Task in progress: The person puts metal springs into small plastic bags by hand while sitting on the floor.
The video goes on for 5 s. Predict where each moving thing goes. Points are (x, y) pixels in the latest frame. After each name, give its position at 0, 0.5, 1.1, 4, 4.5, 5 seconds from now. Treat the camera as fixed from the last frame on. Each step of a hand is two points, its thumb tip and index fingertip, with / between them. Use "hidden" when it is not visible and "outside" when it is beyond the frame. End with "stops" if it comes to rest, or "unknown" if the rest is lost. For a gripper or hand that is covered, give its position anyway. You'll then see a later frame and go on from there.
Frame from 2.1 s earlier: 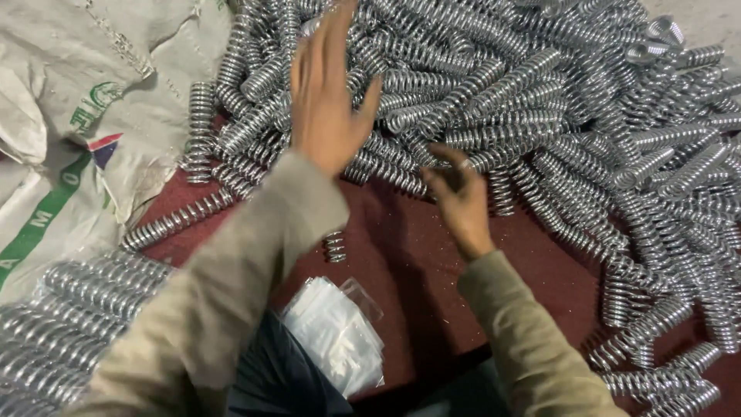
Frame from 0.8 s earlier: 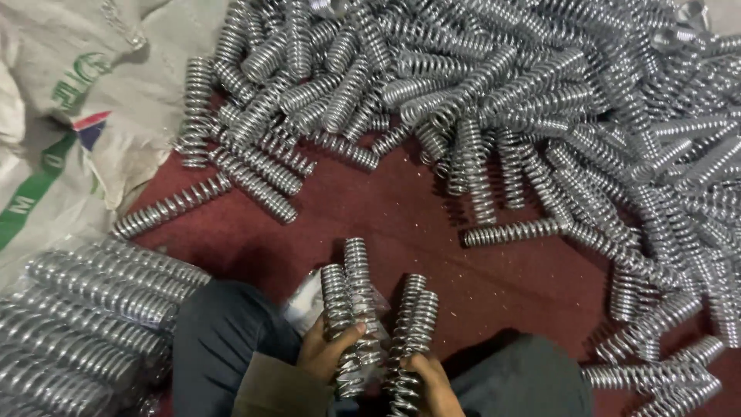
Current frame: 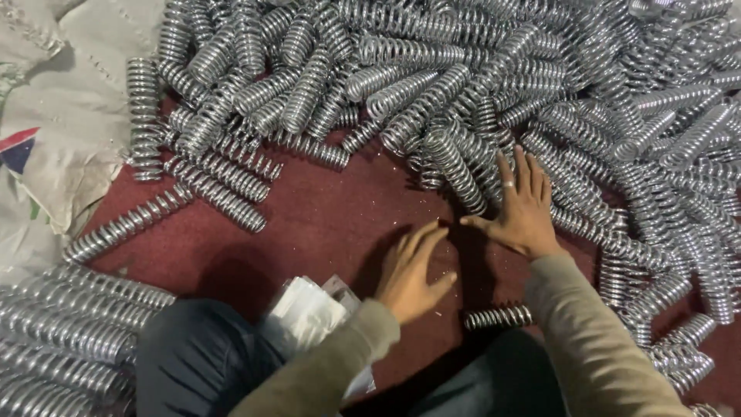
chrome coil spring: (498, 316) (466, 333) (353, 294) hidden hidden hidden
bunch of chrome springs: (463, 174) (456, 216) (417, 316) hidden hidden hidden
chrome coil spring: hidden hidden hidden (247, 225) (249, 181) (390, 225)
left hand: (458, 278)/(453, 230) (466, 355)/(459, 331) (365, 323)/(352, 303) unknown
right hand: (459, 216)/(498, 144) (429, 236)/(476, 169) (408, 321)/(454, 289) (466, 381)/(485, 359) (248, 225)/(252, 179) (394, 226)/(407, 207)

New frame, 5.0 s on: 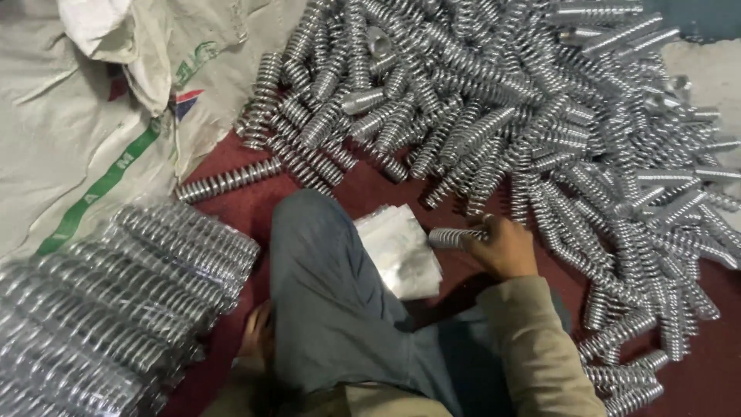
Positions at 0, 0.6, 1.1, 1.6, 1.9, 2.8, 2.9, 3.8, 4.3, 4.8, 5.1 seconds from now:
chrome coil spring: (229, 181) (229, 181) (236, 174) outside hidden hidden hidden hidden hidden hidden hidden
chrome coil spring: (459, 239) (485, 246) (493, 243) (487, 247) (481, 248) (498, 254) (499, 254) (499, 254) (499, 254) (458, 257) (502, 235)
small clear plastic bag: hidden hidden hidden hidden hidden (429, 216) (475, 271) (502, 342) (467, 271) (437, 254) (483, 230)
left hand: (283, 329)/(289, 313) (270, 298)/(279, 287) (241, 194)/(235, 163) (386, 64)/(416, 5) (380, 233)/(370, 220) (419, 199)/(417, 198) (472, 260)/(468, 258) (505, 327)/(498, 328) (457, 239)/(453, 239) (424, 271)/(416, 266) (466, 271)/(454, 243)
right hand: (465, 239)/(472, 227) (492, 222)/(500, 211) (498, 233)/(505, 221) (483, 238)/(492, 234) (478, 228)/(483, 230) (481, 247)/(505, 232) (517, 297)/(541, 251) (531, 312)/(533, 321) (503, 246)/(501, 244) (469, 266)/(472, 245) (464, 286)/(494, 250)

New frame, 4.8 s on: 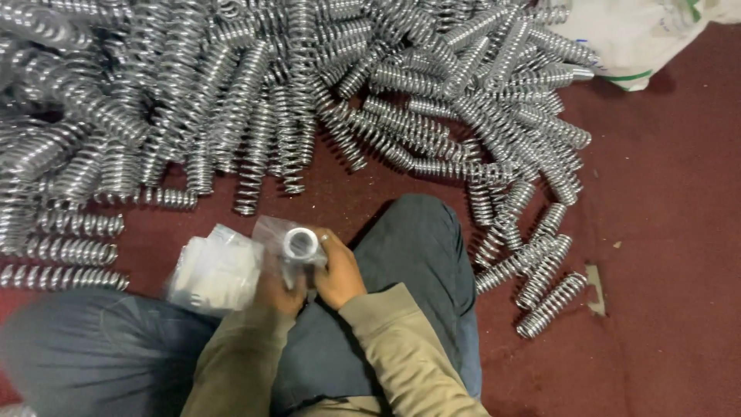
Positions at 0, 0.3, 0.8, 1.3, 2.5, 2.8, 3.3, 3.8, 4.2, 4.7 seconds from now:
chrome coil spring: (300, 250) (291, 223) (288, 324) (302, 289) hidden hidden hidden hidden hidden hidden
small clear plastic bag: (292, 250) (294, 214) (305, 306) (321, 277) hidden hidden hidden hidden hidden hidden
bunch of chrome springs: (515, 263) (515, 263) (515, 263) (515, 263) (515, 263) (531, 244) (523, 247) hidden hidden hidden
bunch of chrome springs: (549, 292) (549, 292) (549, 292) hidden (518, 299) (546, 278) (546, 289) outside hidden hidden
left hand: (304, 266)/(296, 265) (307, 267)/(284, 240) (325, 287)/(323, 294) (314, 323)/(280, 264) (255, 299)/(249, 240) (512, 275)/(502, 232) (533, 263)/(503, 245) unknown
right hand: (311, 256)/(302, 232) (298, 296)/(307, 236) (305, 339)/(305, 327) (321, 283)/(314, 264) (501, 290)/(540, 305) (509, 289)/(563, 294) (553, 313)/(541, 294) outside (499, 218)/(562, 206) (496, 233)/(520, 208)

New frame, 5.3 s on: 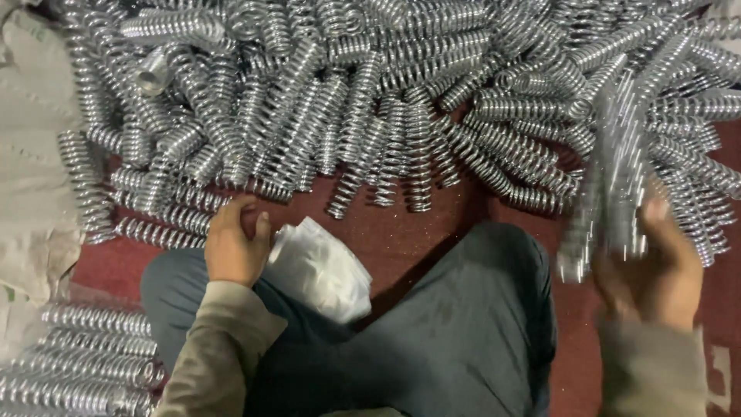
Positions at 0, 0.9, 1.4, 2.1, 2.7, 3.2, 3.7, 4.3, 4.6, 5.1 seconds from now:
chrome coil spring: hidden (349, 258) (366, 269) (380, 237) (386, 236) (386, 236) (380, 233) stops
small clear plastic bag: hidden hidden (328, 270) (310, 271) (419, 313) (394, 266) (433, 297) (430, 348) (427, 323) (386, 326)
left hand: (267, 218)/(255, 202) (287, 226)/(280, 227) (325, 235)/(327, 236) (284, 248)/(282, 246) (396, 272)/(402, 261) (389, 246)/(375, 209) (394, 243)/(378, 213) (406, 299)/(402, 276) (389, 300)/(398, 319) (362, 273)/(381, 285)
right hand: (636, 217)/(628, 174) (369, 248)/(360, 236) (348, 288)/(348, 259) (364, 254)/(372, 223) (452, 228)/(449, 232) (397, 217)/(395, 229) (464, 269)/(451, 274) (416, 275)/(424, 275) (428, 261)/(427, 268) (405, 273)/(405, 282)

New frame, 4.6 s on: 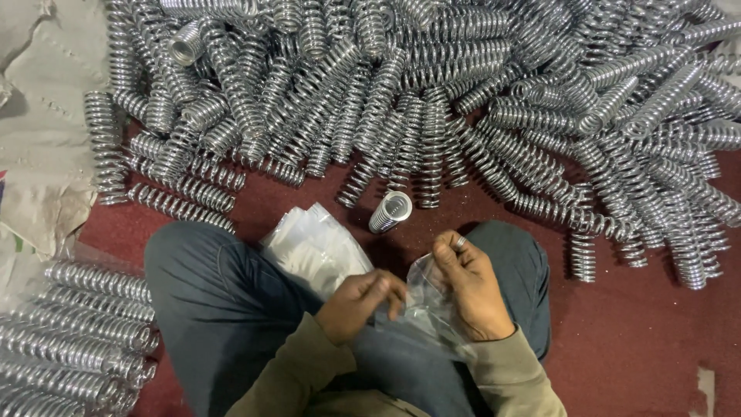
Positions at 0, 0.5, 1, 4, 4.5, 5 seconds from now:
chrome coil spring: (390, 212) (390, 212) (390, 212) (83, 254) (94, 255) (94, 255)
small clear plastic bag: (431, 303) (385, 304) (398, 233) (81, 255) (94, 255) (94, 255)
chrome coil spring: (181, 208) (181, 208) (181, 208) (181, 208) (197, 202) (403, 207)
left hand: (396, 278)/(402, 299) (370, 251)/(387, 266) (377, 204)/(379, 204) (172, 250)/(166, 232) (212, 198)/(168, 202) (310, 210)/(313, 192)
right hand: (437, 244)/(435, 251) (413, 254)/(412, 263) (400, 207)/(405, 208) unknown

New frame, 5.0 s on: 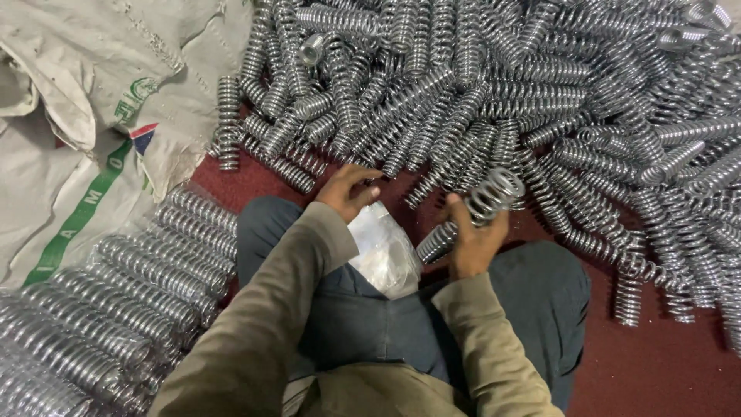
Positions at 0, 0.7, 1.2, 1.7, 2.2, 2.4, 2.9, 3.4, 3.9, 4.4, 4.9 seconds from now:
chrome coil spring: (469, 215) (430, 232) (430, 240) (418, 246) (418, 246) (418, 246) (430, 252) (393, 230) (406, 273) (214, 204) (198, 203)
small clear plastic bag: hidden hidden (355, 203) (390, 222) (401, 354) (385, 337) (425, 251) (388, 222) (405, 271) (213, 203) (198, 203)
left hand: (381, 206)/(385, 191) (336, 208)/(326, 191) (347, 212)/(343, 204) (383, 206)/(386, 202) (412, 307)/(415, 311) (395, 262)/(399, 278) (398, 254)/(399, 235) (406, 268)/(379, 237) (439, 285)/(440, 278) (235, 236)/(248, 212) (247, 220)/(240, 206)
right hand: (440, 200)/(465, 188) (406, 244)/(419, 227) (401, 252)/(413, 233) (406, 239)/(431, 208) (446, 294)/(452, 306) (428, 286)/(428, 288) (421, 256)/(425, 245) (404, 277)/(400, 237) (438, 277)/(440, 248) (473, 229)/(482, 217) (466, 208)/(494, 198)

